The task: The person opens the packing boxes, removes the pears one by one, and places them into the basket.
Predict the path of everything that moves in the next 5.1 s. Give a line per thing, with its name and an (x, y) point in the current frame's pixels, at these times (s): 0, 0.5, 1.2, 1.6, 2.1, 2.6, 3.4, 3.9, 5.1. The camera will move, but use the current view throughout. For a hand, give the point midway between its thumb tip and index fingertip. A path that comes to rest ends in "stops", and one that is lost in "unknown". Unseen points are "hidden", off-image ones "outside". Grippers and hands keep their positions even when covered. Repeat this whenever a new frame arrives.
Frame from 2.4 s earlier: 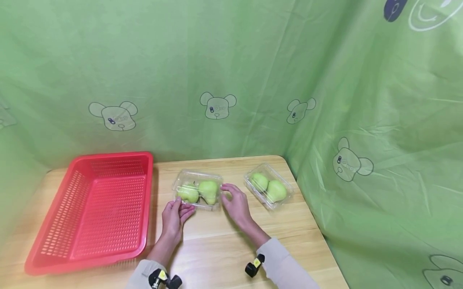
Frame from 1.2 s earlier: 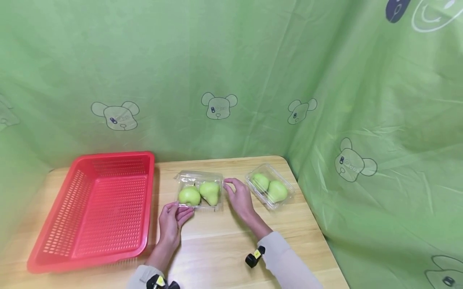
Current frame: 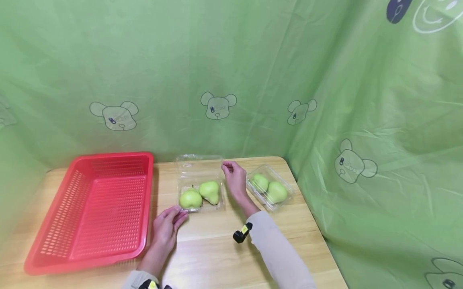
right hand: (234, 164) (232, 163) (232, 165) (232, 168) (232, 171) (232, 172) (233, 178) (233, 186) (234, 194)

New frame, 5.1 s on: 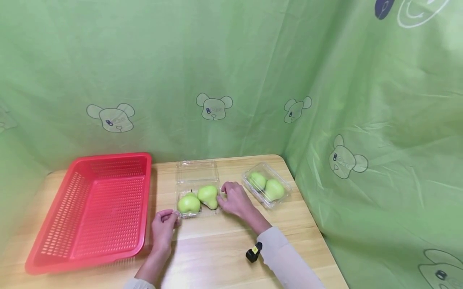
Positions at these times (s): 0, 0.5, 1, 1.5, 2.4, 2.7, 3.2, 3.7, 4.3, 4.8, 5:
green pear: (189, 204) (189, 204) (190, 204) (191, 204) (191, 203) (192, 203) (193, 201) (192, 196) (184, 182) (174, 170) (170, 167)
left hand: (188, 210) (195, 207) (203, 200) (203, 198) (204, 202) (205, 203) (206, 202) (204, 193) (194, 180) (184, 170) (180, 168)

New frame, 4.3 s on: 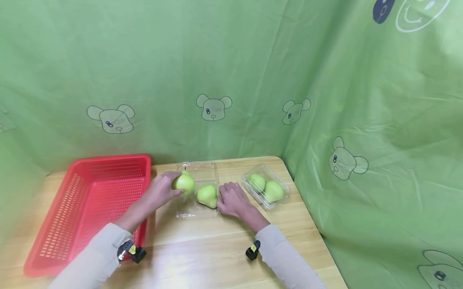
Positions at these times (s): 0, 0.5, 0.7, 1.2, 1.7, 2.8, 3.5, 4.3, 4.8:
green pear: (184, 183) (174, 172) (169, 168) (155, 166) (143, 167) (131, 179) (134, 187) stops
left hand: (194, 181) (184, 172) (180, 169) (166, 166) (153, 166) (142, 179) (145, 186) (150, 181) (152, 170)

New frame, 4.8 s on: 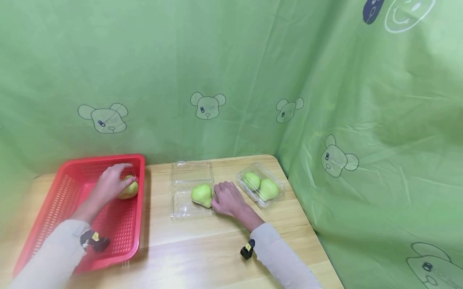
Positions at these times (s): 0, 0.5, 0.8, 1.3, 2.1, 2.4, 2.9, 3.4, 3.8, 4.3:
green pear: (202, 195) (202, 195) (202, 195) (202, 195) (202, 195) (202, 195) (203, 195) (202, 193) (199, 190) (194, 182)
left hand: (146, 170) (158, 160) (169, 159) (191, 173) (211, 190) (214, 193) (216, 191) (214, 189) (211, 186) (206, 179)

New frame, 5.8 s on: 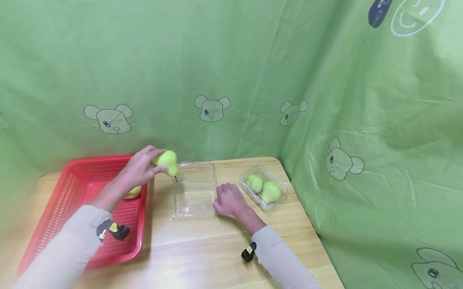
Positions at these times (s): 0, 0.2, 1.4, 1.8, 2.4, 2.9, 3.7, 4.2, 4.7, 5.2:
green pear: (167, 162) (161, 161) (129, 168) (117, 175) (108, 182) (105, 187) (106, 189) (102, 192) stops
left hand: (178, 160) (172, 158) (139, 164) (129, 170) (120, 176) (116, 180) (119, 182) (120, 177) (129, 174) (146, 175)

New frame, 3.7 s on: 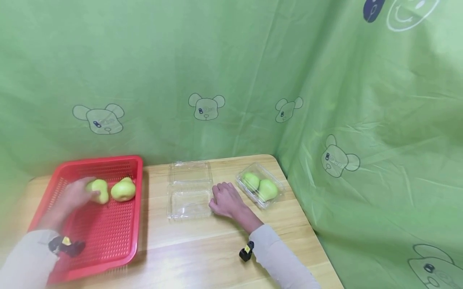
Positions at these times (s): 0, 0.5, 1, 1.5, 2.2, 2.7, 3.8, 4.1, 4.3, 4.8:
left hand: (112, 183) (113, 178) (122, 174) (140, 175) (168, 183) (186, 183) (181, 199) (178, 202) stops

